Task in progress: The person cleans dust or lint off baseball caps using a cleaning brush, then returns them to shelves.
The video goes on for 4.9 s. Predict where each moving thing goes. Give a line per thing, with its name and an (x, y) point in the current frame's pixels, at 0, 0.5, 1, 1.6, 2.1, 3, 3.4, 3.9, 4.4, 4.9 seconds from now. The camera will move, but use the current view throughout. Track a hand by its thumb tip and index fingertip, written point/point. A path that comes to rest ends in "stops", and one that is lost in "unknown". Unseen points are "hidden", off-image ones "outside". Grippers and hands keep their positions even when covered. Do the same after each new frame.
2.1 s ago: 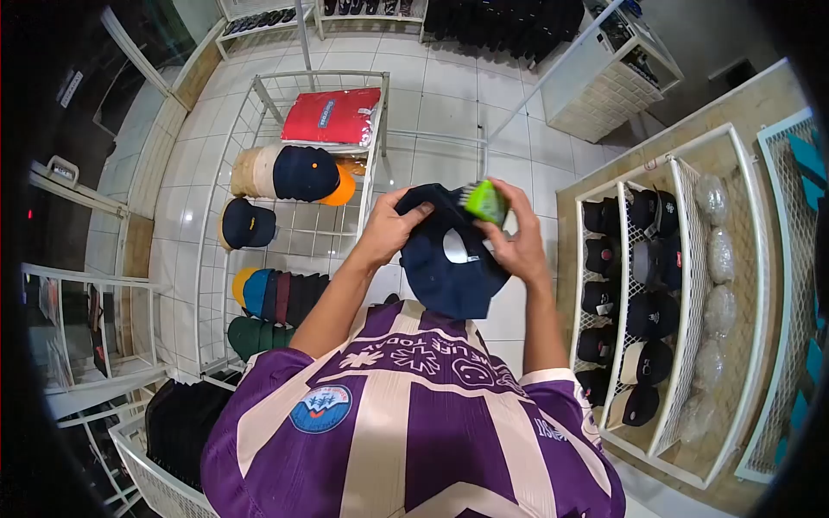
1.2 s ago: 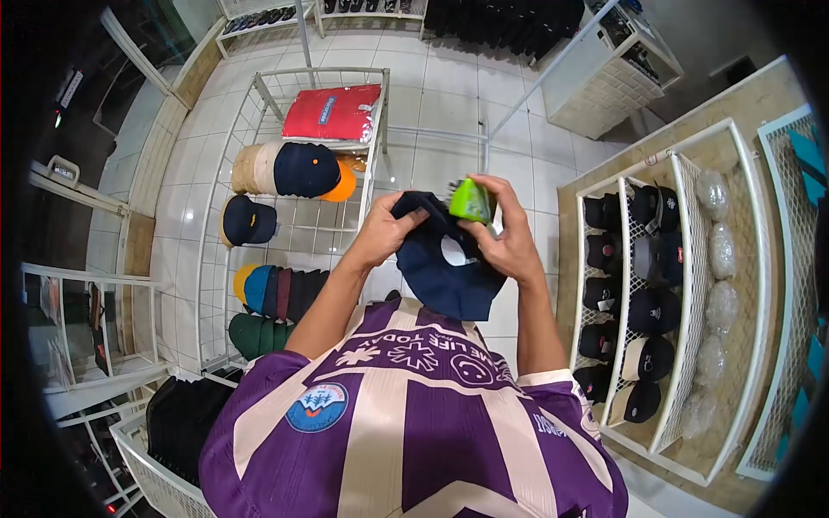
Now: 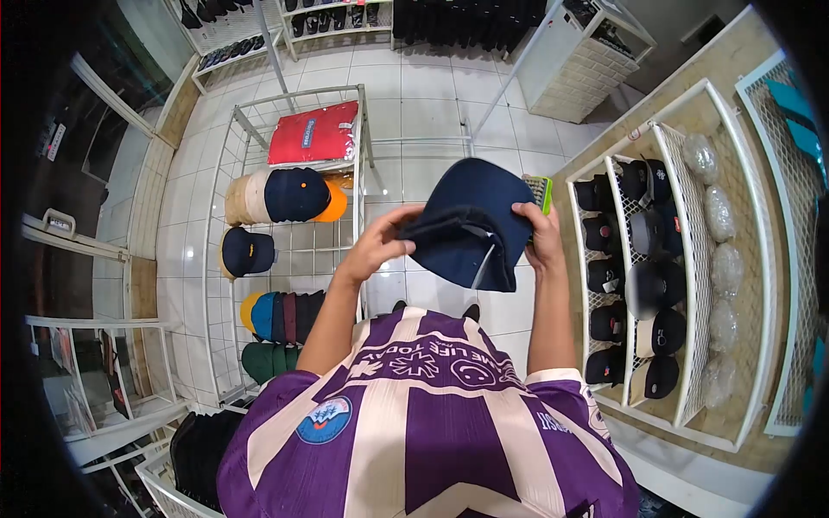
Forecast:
green cleaning brush: (539, 196) (469, 190) (450, 193) (470, 204) (447, 204) (467, 189) (526, 198) (488, 191) (634, 232) (783, 264)
navy cap with white tag: (469, 227) (442, 237) (443, 242) (433, 228) (440, 237) (432, 228) (443, 211) (453, 261) (545, 240) (671, 281)
left hand: (419, 237)/(430, 213) (437, 223)/(442, 225) (431, 221)/(435, 221) (419, 215)/(425, 218) (428, 218)/(431, 220) (421, 216)/(423, 218) (400, 206)/(405, 204) (447, 227)/(439, 202) (525, 208)/(501, 219) (657, 259)/(649, 256)
right hand: (517, 205)/(517, 184) (460, 208)/(479, 168) (437, 207)/(453, 175) (457, 214)/(473, 185) (433, 215)/(450, 184) (457, 199)/(471, 169) (497, 194)/(532, 176) (473, 212)/(479, 177) (623, 233)/(659, 226) (781, 267)/(790, 262)

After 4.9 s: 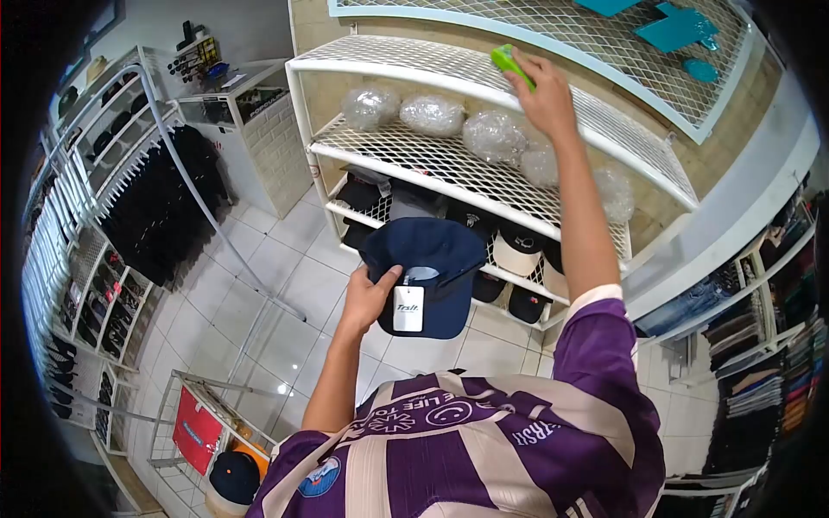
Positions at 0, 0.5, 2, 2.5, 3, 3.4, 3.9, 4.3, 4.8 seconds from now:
navy cap with white tag: (424, 272) (436, 253) (462, 200) (460, 199) (450, 200) (427, 204) hidden hidden hidden
left hand: (398, 268)/(396, 268) (416, 263)/(412, 264) (455, 253)/(448, 243) (456, 251)/(455, 244) (448, 259)/(444, 251) (352, 359)/(355, 356) (284, 507)/(285, 504) outside outside
right hand: (508, 74)/(513, 52) (519, 129)/(544, 105) (487, 219)/(483, 203) (485, 213)/(481, 201) (468, 220)/(472, 200) (352, 334)/(349, 312) (278, 496)/(265, 494) outside (275, 512)/(278, 502)

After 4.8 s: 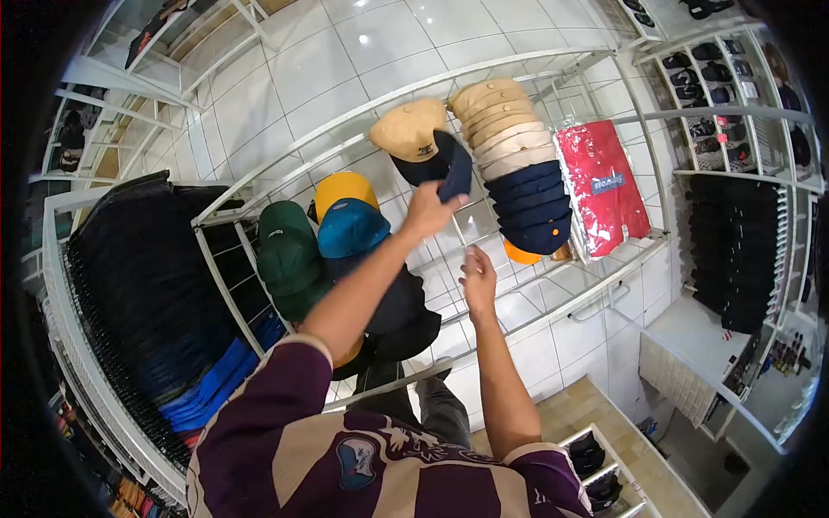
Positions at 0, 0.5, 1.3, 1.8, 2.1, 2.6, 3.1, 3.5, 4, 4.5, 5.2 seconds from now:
navy cap with yellow lettering: (452, 166) (556, 376) outside outside outside outside outside outside outside outside outside
left hand: (466, 202)/(450, 189) (509, 361)/(523, 356) outside outside outside outside outside outside outside outside outside
right hand: (466, 250)/(469, 247) (601, 414)/(585, 385) outside outside outside outside outside outside outside outside outside

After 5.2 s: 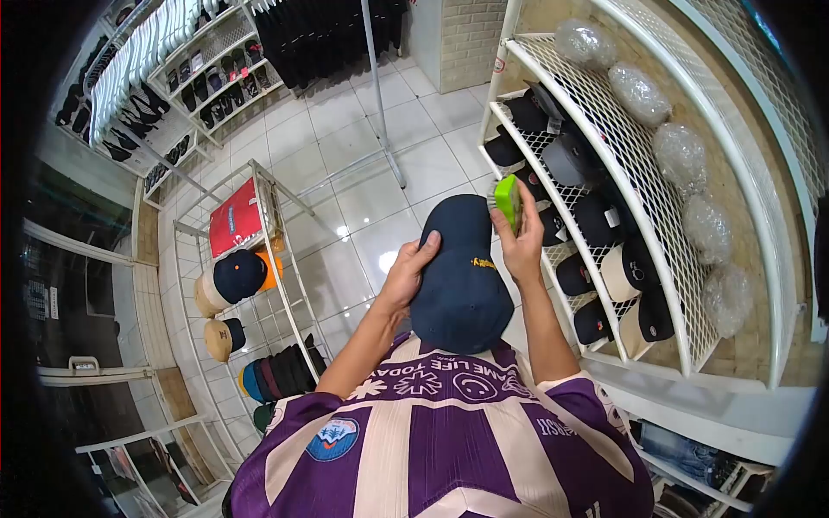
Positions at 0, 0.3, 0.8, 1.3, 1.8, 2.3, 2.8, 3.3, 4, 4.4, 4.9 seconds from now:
green cleaning brush: (508, 202) (516, 204) (512, 231) (505, 231) (479, 263) (468, 231) (442, 202) (355, 188) (310, 213) (322, 201) (332, 164)
navy cap with yellow lettering: (460, 275) (459, 273) (479, 274) (484, 287) (491, 289) (479, 279) (424, 252) (367, 224) (342, 176) (335, 174) (317, 180)
left hand: (433, 232)/(453, 247) (424, 235)/(451, 244) (450, 268)/(445, 270) (453, 290)/(456, 280) (465, 288)/(467, 282) (453, 281)/(457, 273) (400, 258)/(402, 254) (324, 189)/(356, 203) (298, 162)/(327, 161) (297, 163)/(326, 162) (289, 164)/(318, 166)
right hand: (488, 218)/(509, 187) (501, 210)/(519, 187) (502, 253)/(500, 208) (504, 253)/(494, 206) (490, 285)/(462, 247) (471, 252)/(455, 207) (446, 225)/(426, 187) (373, 206)/(341, 177) (336, 212)/(301, 215) (349, 202)/(311, 200) (338, 185)/(325, 150)

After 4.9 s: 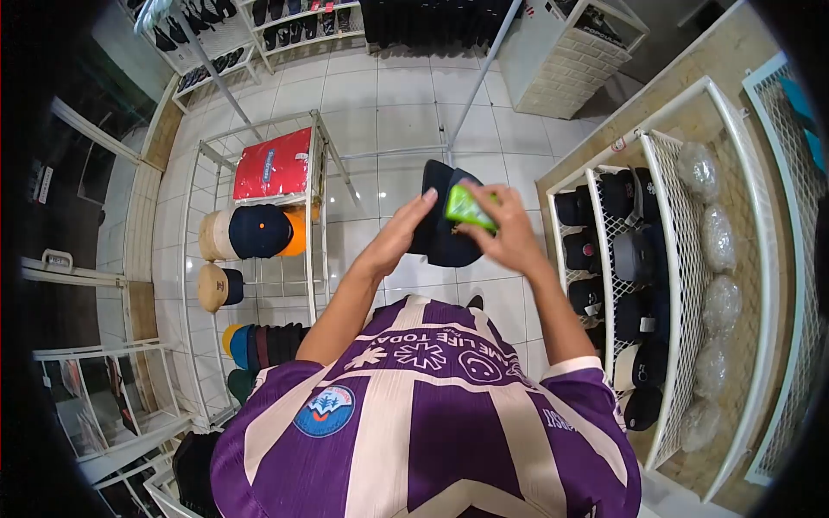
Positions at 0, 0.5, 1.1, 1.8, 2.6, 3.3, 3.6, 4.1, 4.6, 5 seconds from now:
green cleaning brush: (470, 207) (483, 185) (518, 210) (491, 201) (473, 190) (491, 212) (460, 239) (442, 237) (441, 204) (440, 200)
navy cap with yellow lettering: (447, 218) (450, 237) (448, 222) (433, 252) (430, 234) (424, 232) (407, 198) (426, 200) (425, 248) (426, 258)
left hand: (425, 187)/(445, 194) (418, 263)/(437, 234) (406, 258)/(422, 214) (418, 212)/(437, 219) (408, 186)/(434, 200) (388, 187)/(417, 197) (363, 178)/(384, 168) (397, 196)/(415, 197) (419, 226)/(428, 218) (417, 249)/(426, 240)
right hand: (463, 230)/(465, 184) (471, 199)/(485, 161) (527, 209)/(507, 180) (477, 218)/(490, 175) (458, 200)/(489, 164) (485, 208)/(495, 186) (473, 226)/(452, 220) (428, 251)/(452, 207) (435, 219)/(448, 173) (431, 216)/(440, 171)

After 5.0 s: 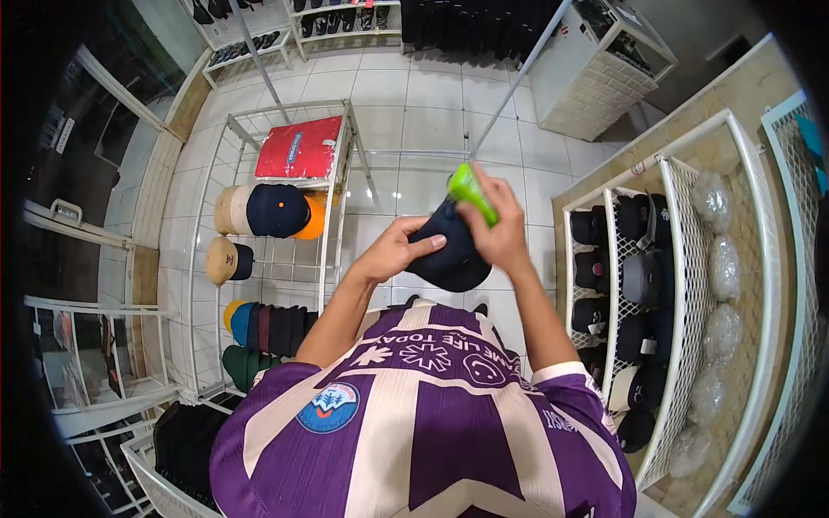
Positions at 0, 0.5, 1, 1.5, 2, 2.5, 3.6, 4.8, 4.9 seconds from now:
green cleaning brush: (471, 193) (510, 215) (467, 234) (475, 196) (489, 211) (456, 221) (465, 204) (507, 191) (474, 200)
navy cap with yellow lettering: (449, 249) (459, 230) (445, 253) (453, 251) (449, 251) (443, 266) (434, 214) (455, 234) (456, 241)
left hand: (443, 239)/(451, 232) (437, 241)/(447, 220) (455, 267)/(459, 244) (446, 267)/(454, 242) (431, 270)/(441, 243) (451, 262)/(450, 255) (429, 207)/(436, 207) (435, 203)/(453, 215) (434, 200)/(457, 214)
right hand: (460, 208)/(474, 166) (503, 213)/(514, 191) (453, 250)/(470, 209) (465, 205)/(480, 175) (481, 216)/(486, 189) (444, 238)/(458, 196) (454, 217)/(476, 183) (489, 199)/(519, 165) (460, 217)/(483, 169)

